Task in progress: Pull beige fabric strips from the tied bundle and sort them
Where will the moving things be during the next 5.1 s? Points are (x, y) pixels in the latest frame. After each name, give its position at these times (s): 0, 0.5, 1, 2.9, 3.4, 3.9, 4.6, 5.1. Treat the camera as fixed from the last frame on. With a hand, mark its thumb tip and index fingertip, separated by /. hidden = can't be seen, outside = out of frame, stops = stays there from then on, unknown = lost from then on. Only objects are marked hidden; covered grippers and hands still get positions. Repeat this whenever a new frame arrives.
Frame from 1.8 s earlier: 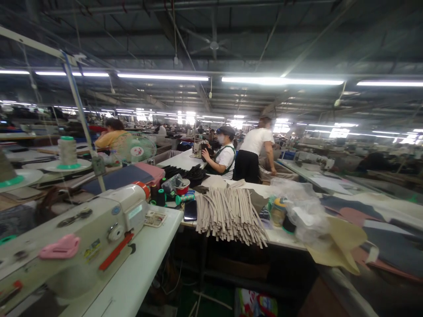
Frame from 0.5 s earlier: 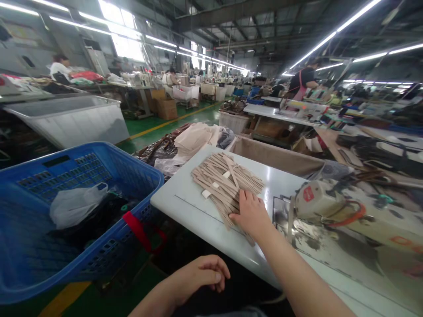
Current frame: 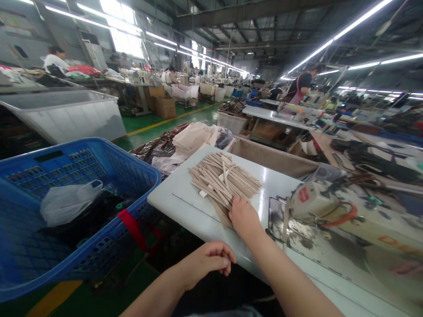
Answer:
bunch of beige fabric strips: (226, 194) (249, 203) (257, 231) hidden hidden (256, 260) (262, 267) (262, 268)
left hand: (229, 263)/(234, 262) (232, 244)/(236, 236) (248, 231)/(253, 230) unknown
right hand: (234, 208)/(235, 203) (252, 209)/(249, 204) (254, 236)/(250, 235) unknown

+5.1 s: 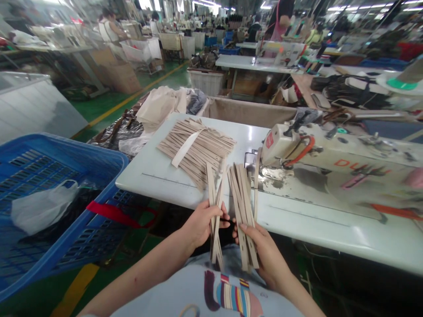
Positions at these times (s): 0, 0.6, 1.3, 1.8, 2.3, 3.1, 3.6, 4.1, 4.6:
left hand: (224, 214)/(225, 209) (242, 217)/(236, 216) (244, 218)/(237, 215) (242, 220)/(237, 217) (236, 220)/(237, 215) (247, 221)/(239, 222) (240, 221)/(239, 218) (247, 223)/(238, 222) (246, 225)/(240, 222)
right hand: (240, 223)/(236, 223) (238, 229)/(236, 221) (241, 232)/(238, 220) (241, 234)/(239, 221) (244, 232)/(240, 224) (245, 230)/(240, 229) (249, 232)/(243, 228) (248, 231)/(241, 233) (249, 232)/(245, 238)

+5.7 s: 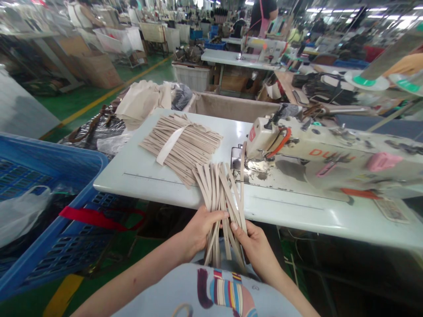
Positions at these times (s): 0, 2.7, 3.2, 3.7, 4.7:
bunch of beige fabric strips: (222, 210) hidden hidden outside hidden

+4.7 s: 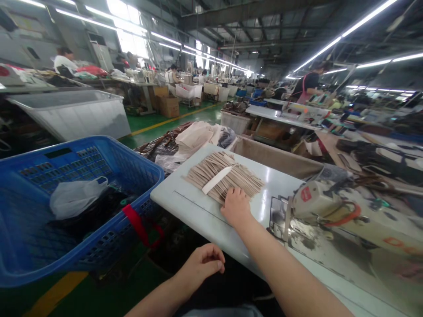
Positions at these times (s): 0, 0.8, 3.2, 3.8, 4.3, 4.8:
bunch of beige fabric strips: hidden (235, 186) hidden hidden (231, 248) (235, 251)
left hand: (222, 264)/(223, 262) (231, 259)/(231, 256) unknown
right hand: (227, 203)/(231, 193) (239, 193)/(239, 187) unknown

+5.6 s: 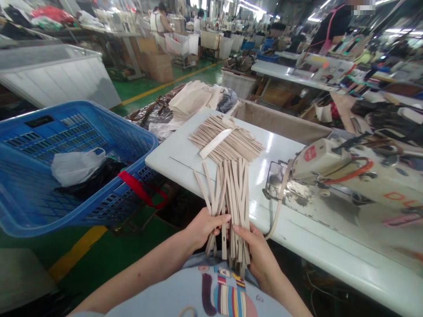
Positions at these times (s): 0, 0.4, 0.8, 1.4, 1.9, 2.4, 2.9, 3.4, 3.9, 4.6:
left hand: (232, 215)/(229, 218) (229, 218)/(225, 218) (230, 216)/(229, 215) (233, 223)/(231, 222) (230, 222)/(227, 223) (230, 221)/(231, 220) (223, 221)/(225, 218) (234, 221)/(233, 220) (232, 223)/(231, 222) (230, 221)/(230, 220)
right hand: (234, 223)/(231, 218) (231, 225)/(231, 220) (233, 224)/(229, 221) (232, 225)/(229, 219) (232, 225)/(229, 220) (230, 227)/(228, 220) (236, 225)/(234, 223) (234, 228)/(234, 217) (236, 226)/(235, 224) (238, 226)/(236, 224)

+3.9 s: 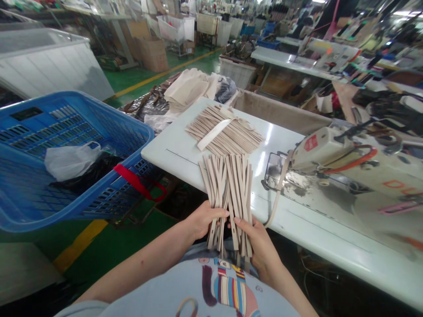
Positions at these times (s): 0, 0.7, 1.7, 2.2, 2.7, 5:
bunch of beige fabric strips: (229, 203) (229, 203) (231, 205) (231, 206) (232, 207) (234, 211)
right hand: (235, 216)/(234, 215) (237, 217)/(235, 215) (237, 218)/(236, 211) (236, 218)/(235, 213) (238, 220)/(236, 215) (248, 221)/(241, 219)

